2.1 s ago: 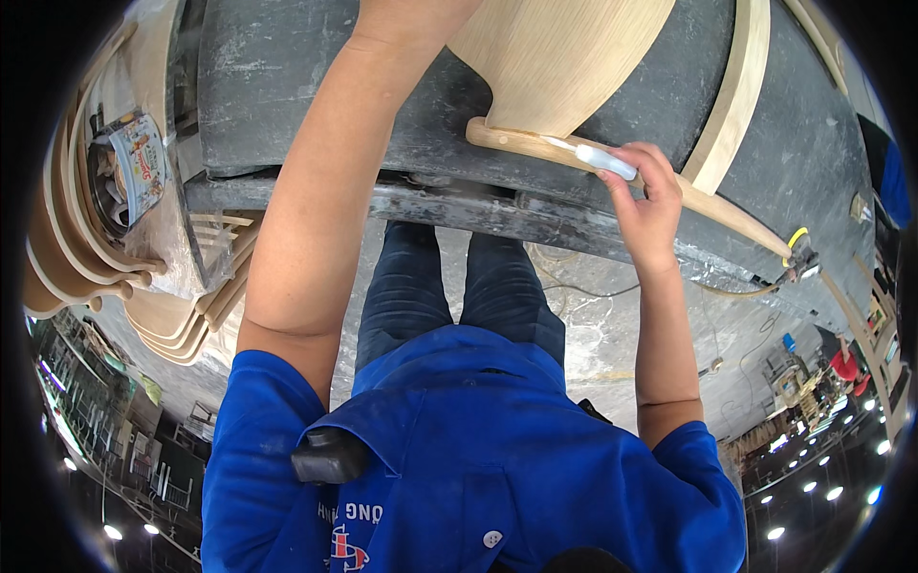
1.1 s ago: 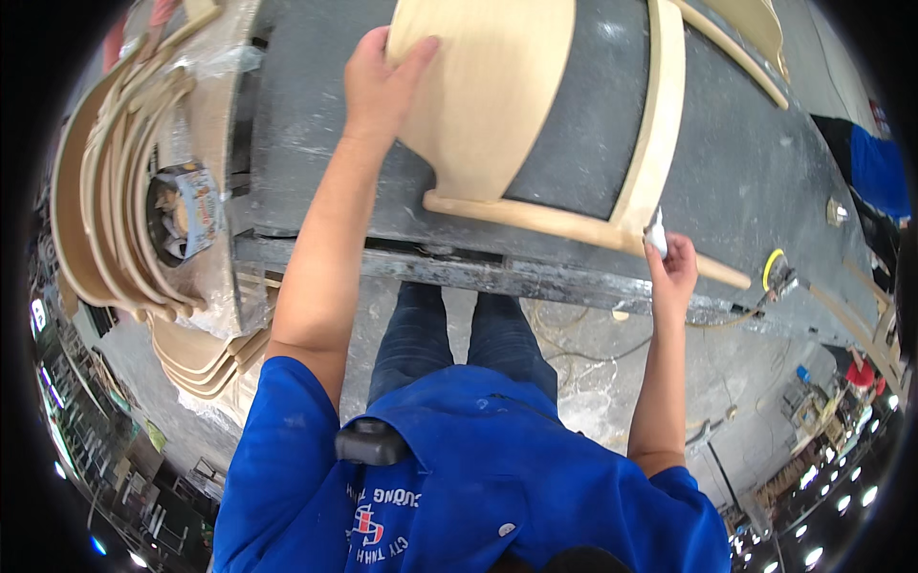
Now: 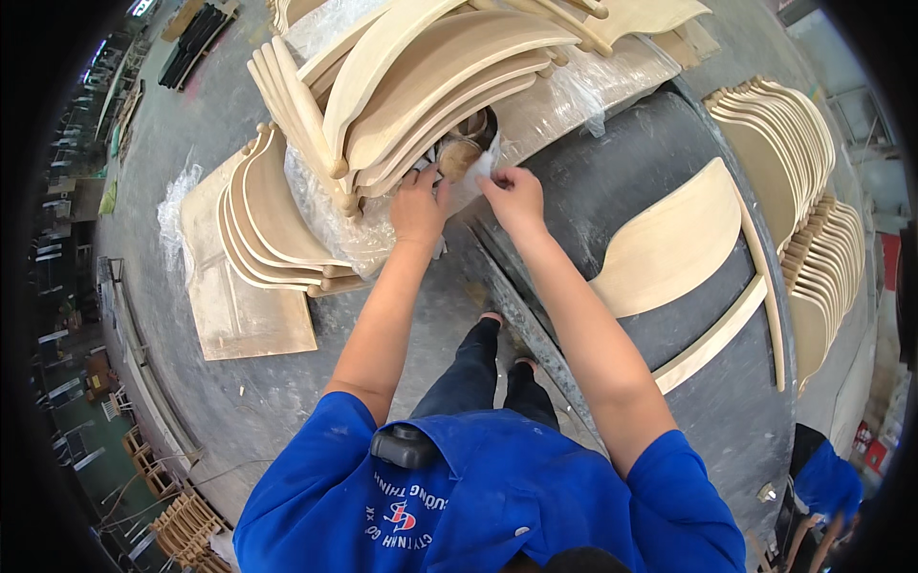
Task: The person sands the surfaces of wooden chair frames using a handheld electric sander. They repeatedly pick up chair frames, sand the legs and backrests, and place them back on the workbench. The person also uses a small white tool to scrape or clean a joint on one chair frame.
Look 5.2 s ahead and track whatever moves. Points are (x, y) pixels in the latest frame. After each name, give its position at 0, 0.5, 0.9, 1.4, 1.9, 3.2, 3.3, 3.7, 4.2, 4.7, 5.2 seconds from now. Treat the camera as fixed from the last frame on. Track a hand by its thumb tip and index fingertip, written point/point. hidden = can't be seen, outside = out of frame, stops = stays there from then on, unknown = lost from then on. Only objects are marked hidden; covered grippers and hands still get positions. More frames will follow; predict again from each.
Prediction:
gray-white sandpaper piece: hidden (436, 208) (562, 271) (630, 412) (602, 384) (603, 312) (615, 328) (617, 329) (606, 317) (616, 329) (620, 341)
left hand: (447, 182)/(433, 162) (427, 243)/(422, 224) (535, 300)/(536, 299) (587, 394)/(587, 388) (590, 384)/(586, 379) (537, 316)/(535, 307) (541, 316)/(540, 307) (541, 313)/(539, 305) (543, 311)/(541, 304) stops
right hand: (482, 181)/(492, 181) (477, 214)/(490, 191) (547, 294)/(548, 276) (621, 377)/(602, 369) (593, 385)/(591, 376) (598, 327)/(600, 322) (602, 331)/(605, 325) (605, 336)/(608, 331) (601, 337)/(604, 329) (608, 347)/(610, 340) (608, 350)/(612, 344)

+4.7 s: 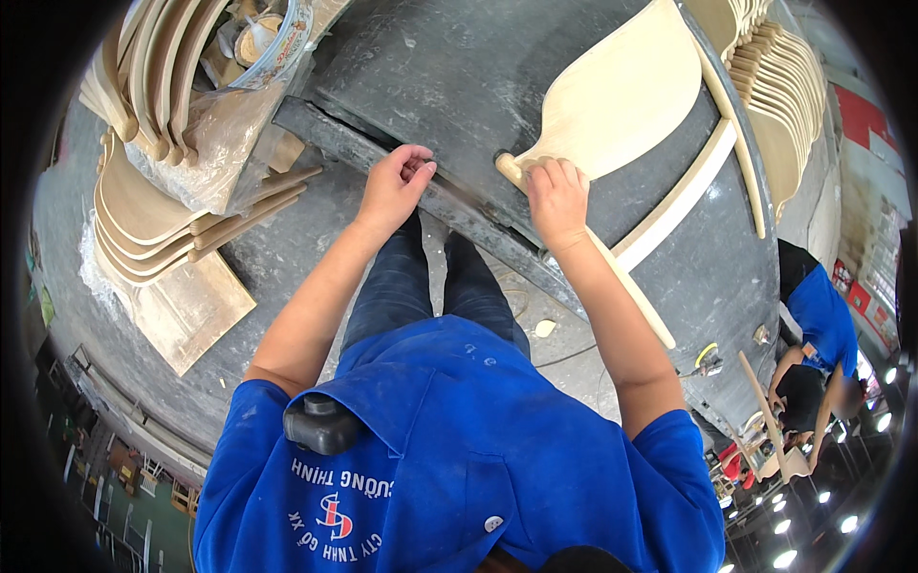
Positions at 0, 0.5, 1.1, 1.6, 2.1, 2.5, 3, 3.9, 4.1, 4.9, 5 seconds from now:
wooden chair back frame: (634, 97) (634, 97) (634, 97) (634, 97) (634, 97) (634, 97) (634, 97) (634, 97) (634, 97) (668, 133) (669, 136)
gray-white sandpaper piece: (539, 162) (550, 176) (533, 162) (563, 190) (542, 171) (577, 191) (544, 212) hidden hidden hidden hidden
left hand: (431, 167)/(429, 156) (432, 163)/(429, 150) (440, 162)/(438, 150) (438, 158)/(436, 144) (442, 157)/(440, 144) (433, 161)/(430, 147) (475, 218)/(478, 191) (227, 22)/(217, 7) (267, 1)/outside (578, 116)/(570, 78) (582, 118)/(574, 80)
right hand: (537, 187)/(536, 177) (539, 191)/(540, 182) (529, 184)/(529, 177) (548, 197)/(548, 189) (539, 195)/(539, 187) (565, 209)/(566, 202) (536, 208)/(539, 201) (636, 287)/(651, 277) (686, 352)/(691, 356) (694, 367)/(687, 365) (705, 372)/(699, 367)

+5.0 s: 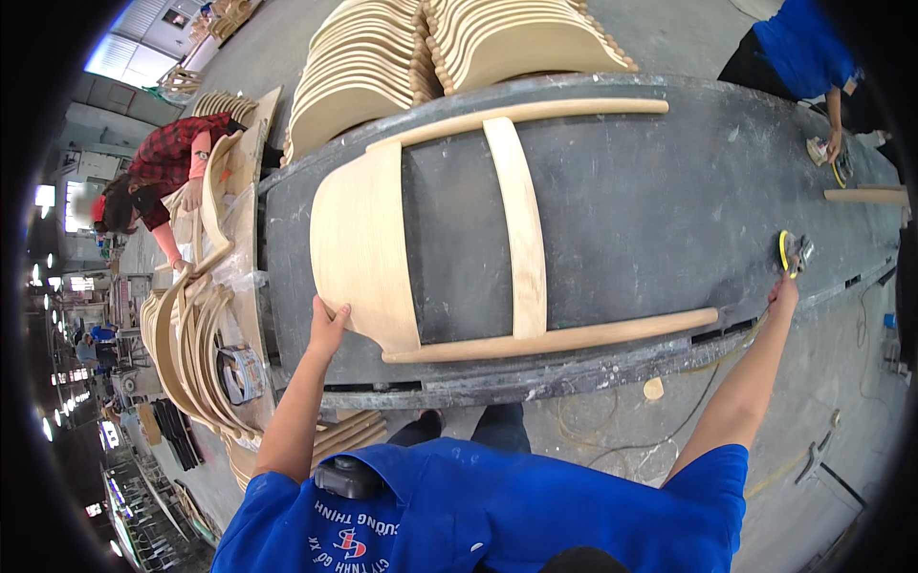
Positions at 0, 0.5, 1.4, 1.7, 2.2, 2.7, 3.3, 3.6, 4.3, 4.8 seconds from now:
wooden chair back frame: (376, 251) (383, 250) (413, 250) (413, 248) (413, 228) (412, 230) (412, 231) (411, 223) (407, 225) (402, 230)
handheld sander with yellow pad: (793, 254) (638, 230) (630, 231) (467, 293) (436, 310) (418, 318) (421, 313) (423, 308) (439, 304) (458, 295)
left hand: (345, 305)/(330, 292) (353, 301)/(338, 290) (360, 286)/(379, 284) (354, 269)/(382, 273) (340, 238)/(380, 244) (345, 234)/(383, 239) (351, 229)/(389, 232) (353, 218)/(391, 220) (361, 216)/(399, 219) (367, 215)/(405, 224)
right hand: (788, 270)/(782, 272) (667, 310)/(662, 306) (611, 242)/(643, 210) (474, 343)/(443, 303) (446, 360)/(396, 328) (430, 365)/(382, 335) (428, 364)/(376, 334) (429, 362)/(376, 328) (449, 354)/(403, 319) (469, 345)/(428, 309)

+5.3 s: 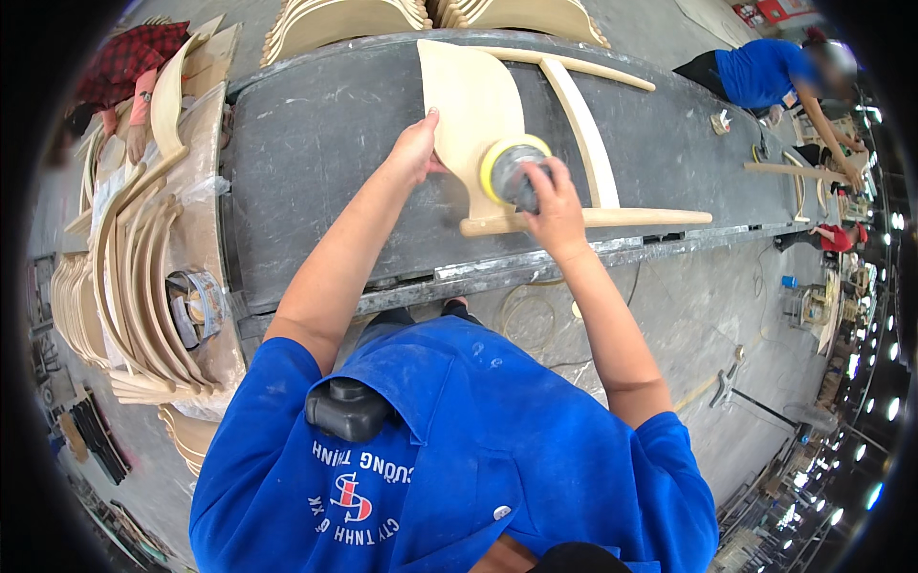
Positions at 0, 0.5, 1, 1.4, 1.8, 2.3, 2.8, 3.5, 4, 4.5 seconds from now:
wooden chair back frame: (483, 112) (482, 132) (481, 143) (480, 121) stops
handheld sander with yellow pad: (516, 172) (548, 158) (481, 262) (491, 250) (481, 134) (458, 212) (468, 192) (485, 163) stops
left hand: (434, 109)/(452, 124) (431, 131)/(445, 146) (428, 163)/(432, 178) (357, 238)/(359, 243) (342, 261)/(347, 275) (344, 270)/(343, 283) (324, 260)/(328, 268) (324, 254)/(327, 262) stops
right hand: (528, 206)/(527, 164) (545, 185)/(561, 146) (485, 277)/(486, 240) (494, 263)/(498, 222) (483, 149)/(498, 112) (466, 227)/(442, 189) (447, 221)/(437, 196) (467, 197)/(447, 172) (476, 199)/(451, 173) (505, 179)/(473, 154)

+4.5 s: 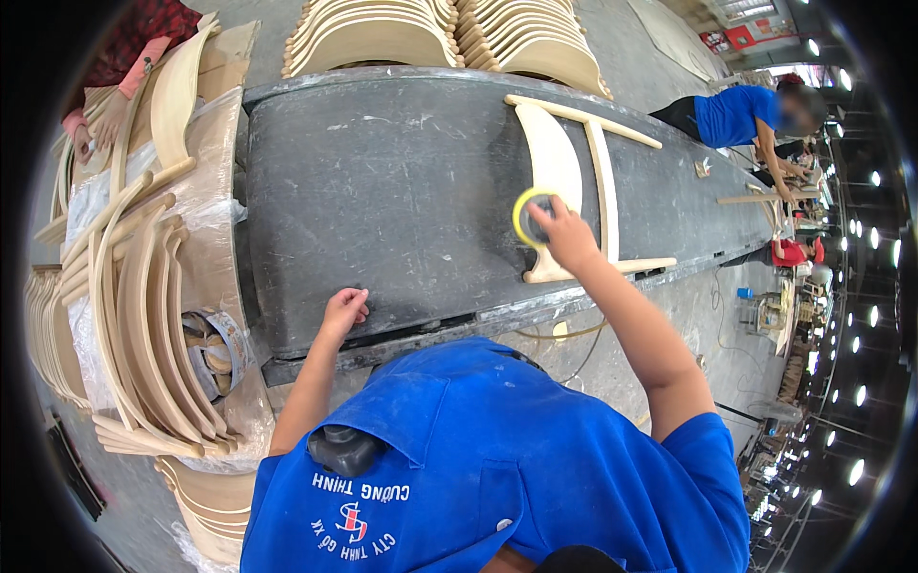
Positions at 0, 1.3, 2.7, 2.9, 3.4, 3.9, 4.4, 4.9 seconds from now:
handheld sander with yellow pad: (538, 216) (548, 136) (542, 132) (546, 113) (565, 233) (499, 235) (520, 239) (520, 239)
left hand: (365, 290)/(366, 298) (387, 296)/(385, 300) (359, 297)/(359, 303) (362, 293)/(363, 298) (364, 287)/(363, 291) (358, 316)/(355, 316) (376, 367)/(373, 361) (422, 359)/(419, 352)
right hand: (553, 234)/(527, 209) (544, 151)/(533, 115) (524, 156)/(506, 137) (523, 133)/(505, 118) (538, 256)/(516, 230) (492, 243)/(489, 211) (521, 392)/(521, 382) (536, 420)/(538, 407)

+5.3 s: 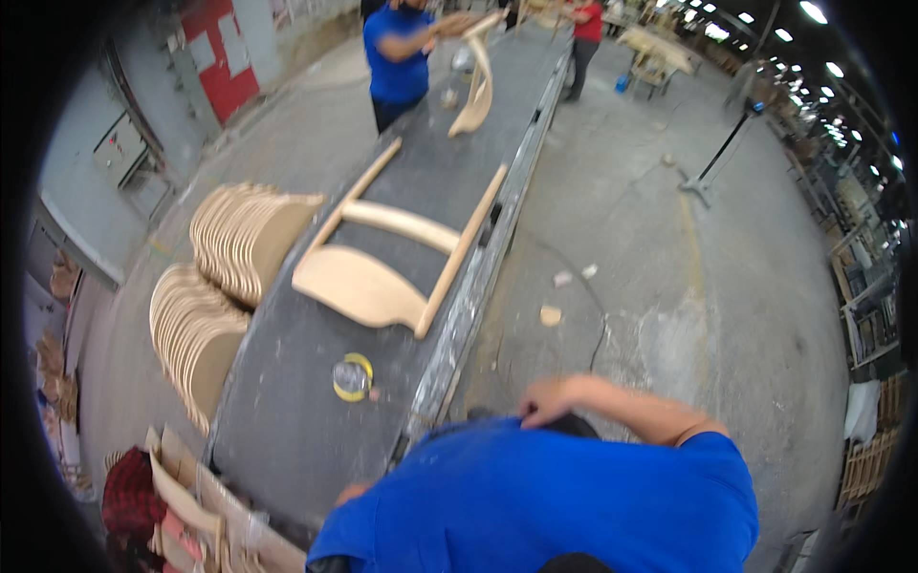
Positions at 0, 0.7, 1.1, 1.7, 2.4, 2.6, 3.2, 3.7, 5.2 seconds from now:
wooden chair back frame: outside outside outside outside outside outside outside outside (307, 484)
left hand: (386, 484)/(384, 481) (413, 424)/(409, 423) (389, 471)/(387, 471) outside outside outside outside (261, 536)/(262, 530) (234, 572)/(252, 572)
right hand: (526, 429)/(524, 418) (556, 336)/(546, 327) (497, 374)/(482, 377) (374, 461)/(362, 462) (373, 499)/(362, 489) (374, 500)/(363, 488) (386, 489)/(378, 470) (383, 476)/(375, 458) (373, 389)/(339, 355)

